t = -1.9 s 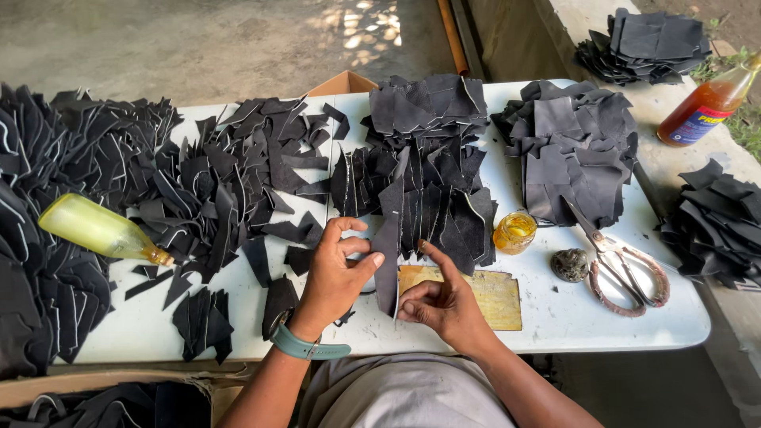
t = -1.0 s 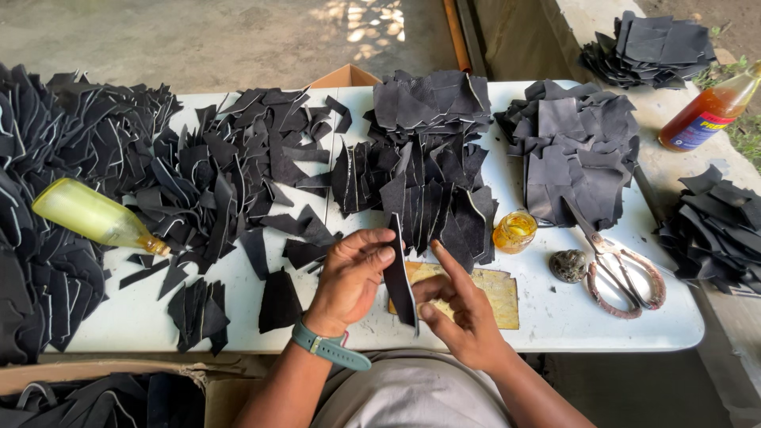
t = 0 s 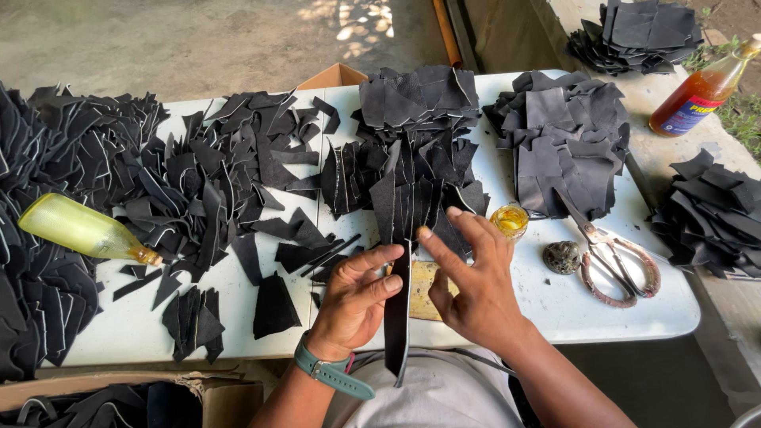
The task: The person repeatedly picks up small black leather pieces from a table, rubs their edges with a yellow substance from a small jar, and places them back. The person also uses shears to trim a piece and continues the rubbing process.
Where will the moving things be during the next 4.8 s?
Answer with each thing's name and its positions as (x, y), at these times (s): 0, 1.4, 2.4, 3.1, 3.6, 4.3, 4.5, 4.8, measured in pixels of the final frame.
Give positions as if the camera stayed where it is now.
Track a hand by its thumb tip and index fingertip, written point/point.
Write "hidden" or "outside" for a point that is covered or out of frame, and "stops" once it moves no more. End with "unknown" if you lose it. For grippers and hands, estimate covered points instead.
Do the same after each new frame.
pointed black leather piece: (398, 311) (392, 299) (384, 294) (407, 281) (401, 282) (392, 279) (393, 283) (403, 275)
left hand: (395, 283)/(396, 251) (389, 276)/(386, 247) (379, 279)/(375, 260) (397, 279)/(394, 248) (396, 275)/(393, 245) (385, 282)/(382, 254) (388, 282)/(385, 260) (397, 279)/(393, 251)
right hand: (442, 275)/(419, 235) (440, 287)/(415, 255) (517, 241)/(510, 226) (448, 323)/(417, 253) (440, 314)/(421, 273) (509, 242)/(503, 215) (494, 249)/(497, 223) (496, 287)/(481, 238)

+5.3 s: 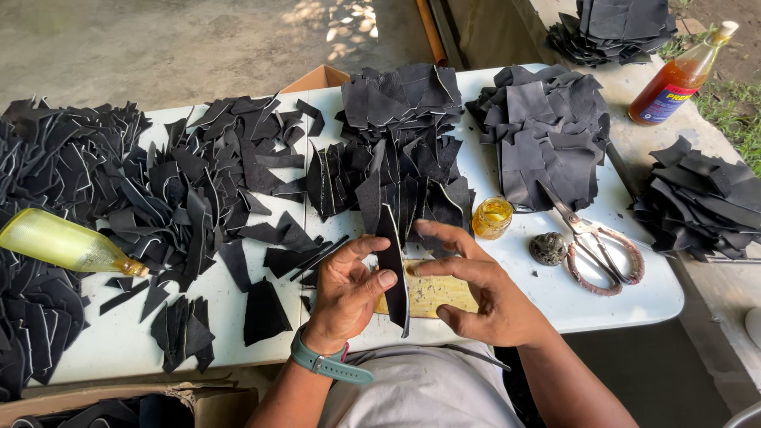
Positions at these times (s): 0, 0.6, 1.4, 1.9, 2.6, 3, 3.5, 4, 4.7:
pointed black leather piece: (394, 270) (394, 261) (395, 265) (395, 266) (390, 266) (389, 266) (389, 260) (366, 227) (368, 227)
left hand: (390, 278)/(386, 245) (395, 268)/(393, 239) (396, 270)/(395, 244) (397, 271)/(395, 247) (389, 269)/(387, 246) (384, 268)/(384, 236) (384, 272)/(383, 234) (386, 263)/(362, 212) (387, 263)/(366, 211)
right hand: (443, 319)/(413, 280) (516, 240)/(491, 195) (516, 244)/(505, 183) (522, 248)/(522, 183) (529, 254)/(516, 202) (467, 326)/(434, 272) (450, 308)/(410, 285) (440, 340)/(428, 240) (431, 310)/(395, 247)

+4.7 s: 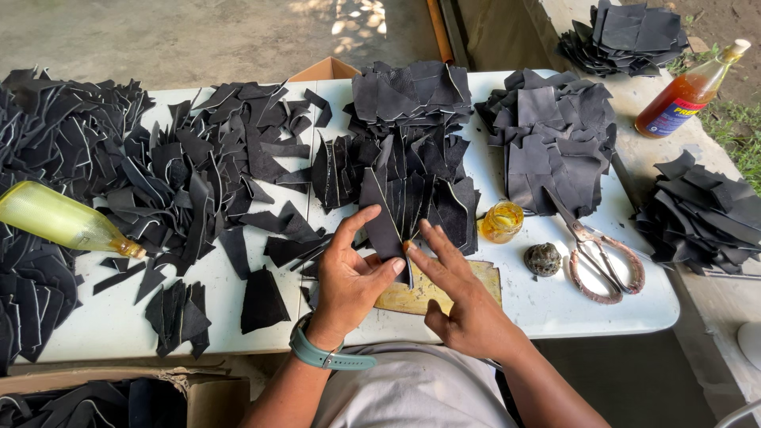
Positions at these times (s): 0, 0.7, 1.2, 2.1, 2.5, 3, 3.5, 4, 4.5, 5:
pointed black leather piece: (382, 224) (371, 217) (375, 220) (378, 227) (372, 224) (383, 249) (394, 271) (379, 263) (406, 269) (397, 281)
left hand: (399, 261)/(380, 207) (391, 261)/(369, 207) (393, 265)/(373, 207) (393, 270)/(379, 209) (391, 269)/(371, 210) (385, 272)/(379, 227) (388, 293)/(391, 239) (378, 283)/(381, 241) (404, 279)/(409, 242) (397, 286)/(402, 245)
right hand: (439, 311)/(408, 246) (450, 305)/(417, 272) (439, 304)/(409, 284) (439, 304)/(407, 276) (431, 299)/(410, 287) (443, 326)/(410, 308) (444, 299)/(411, 276) (462, 284)/(456, 202) (449, 301)/(430, 216) (451, 268)/(438, 203)

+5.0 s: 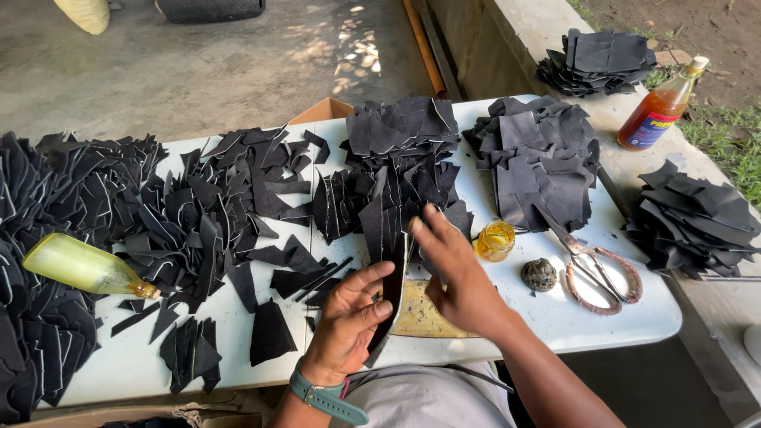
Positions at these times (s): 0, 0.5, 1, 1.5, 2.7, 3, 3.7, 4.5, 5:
pointed black leather piece: (390, 300) (370, 286) (405, 298) (393, 296) (350, 284) (309, 222) (314, 205) stops
tapered black leather strip: hidden hidden hidden hidden hidden (328, 307) (347, 304) (372, 300) (378, 285)
dark round stone: (539, 275) (539, 275) (539, 275) hidden (528, 272) (524, 273) (516, 273) stops
left hand: (390, 304)/(392, 265) (372, 289)/(366, 262) (404, 286)/(404, 262) (392, 288)/(392, 260) (350, 290)/(341, 256) (300, 249)/(303, 240) (365, 289)/(351, 272) (372, 288)/(371, 267) (372, 277)/(371, 245)
right hand: (441, 284)/(420, 223) (485, 271)/(519, 207) (459, 321)/(471, 273) (487, 271)/(537, 212) (521, 273)/(561, 229) (513, 281)/(562, 228) (535, 269)/(576, 227) (487, 322)/(424, 277) (476, 297)/(451, 241)

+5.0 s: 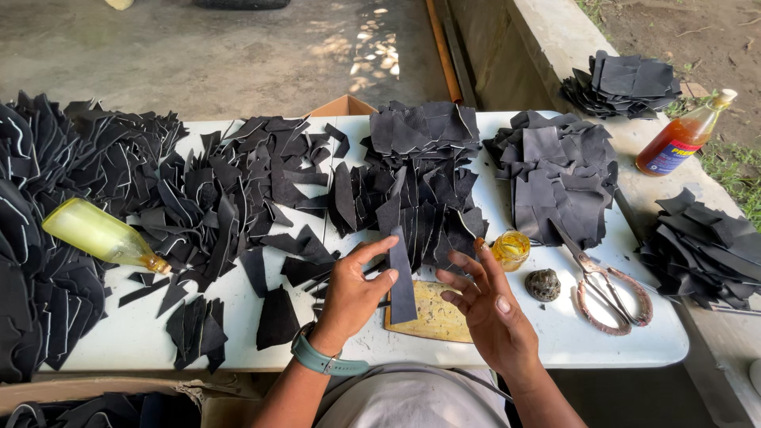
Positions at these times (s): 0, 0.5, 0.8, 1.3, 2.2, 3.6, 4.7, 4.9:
tapered black leather strip: (402, 278) (402, 272) (397, 267) (393, 267) (413, 241) (416, 234) (429, 259) (430, 259)
metal shears with wrapped handles: (592, 272) (592, 272) (592, 272) (595, 266) (444, 327) (446, 316) (453, 299) (451, 294)
left hand: (396, 270)/(396, 238) (384, 248)/(398, 236) (391, 270)/(380, 223) (387, 269)/(389, 237) (415, 257)/(413, 210) (417, 246)/(417, 202) (429, 278)/(431, 231) (430, 282)/(434, 236)
right hand: (504, 300)/(478, 242) (516, 290)/(487, 238) (557, 279)/(602, 231) (611, 312)/(634, 241) (422, 337)/(415, 299) (430, 326)/(414, 296) (440, 309)/(419, 294) (443, 301)/(419, 296)

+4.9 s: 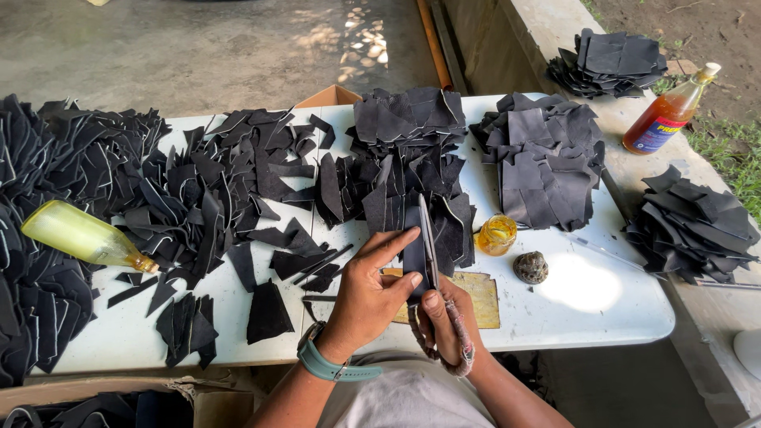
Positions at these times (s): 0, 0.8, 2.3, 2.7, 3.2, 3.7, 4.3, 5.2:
tapered black leather strip: (414, 252) (375, 268) (378, 301) (388, 293) (390, 290) (397, 285) (404, 276) (401, 268)
metal shears with wrapped handles: (434, 285) (605, 247) (599, 243) stops
left hand: (415, 275)/(417, 228) (376, 257)/(376, 235) (378, 275)/(383, 254) (387, 278)/(390, 249) (387, 273)/(390, 245) (395, 274)/(399, 245) (400, 289)/(405, 241) (396, 296)/(400, 234)
right hand: (428, 293)/(406, 290) (602, 277)/(654, 233) (485, 271)/(497, 254) (510, 247)/(503, 233) (491, 250)/(492, 218) (433, 338)/(412, 289) (428, 346)/(414, 289) (430, 359)/(412, 315)

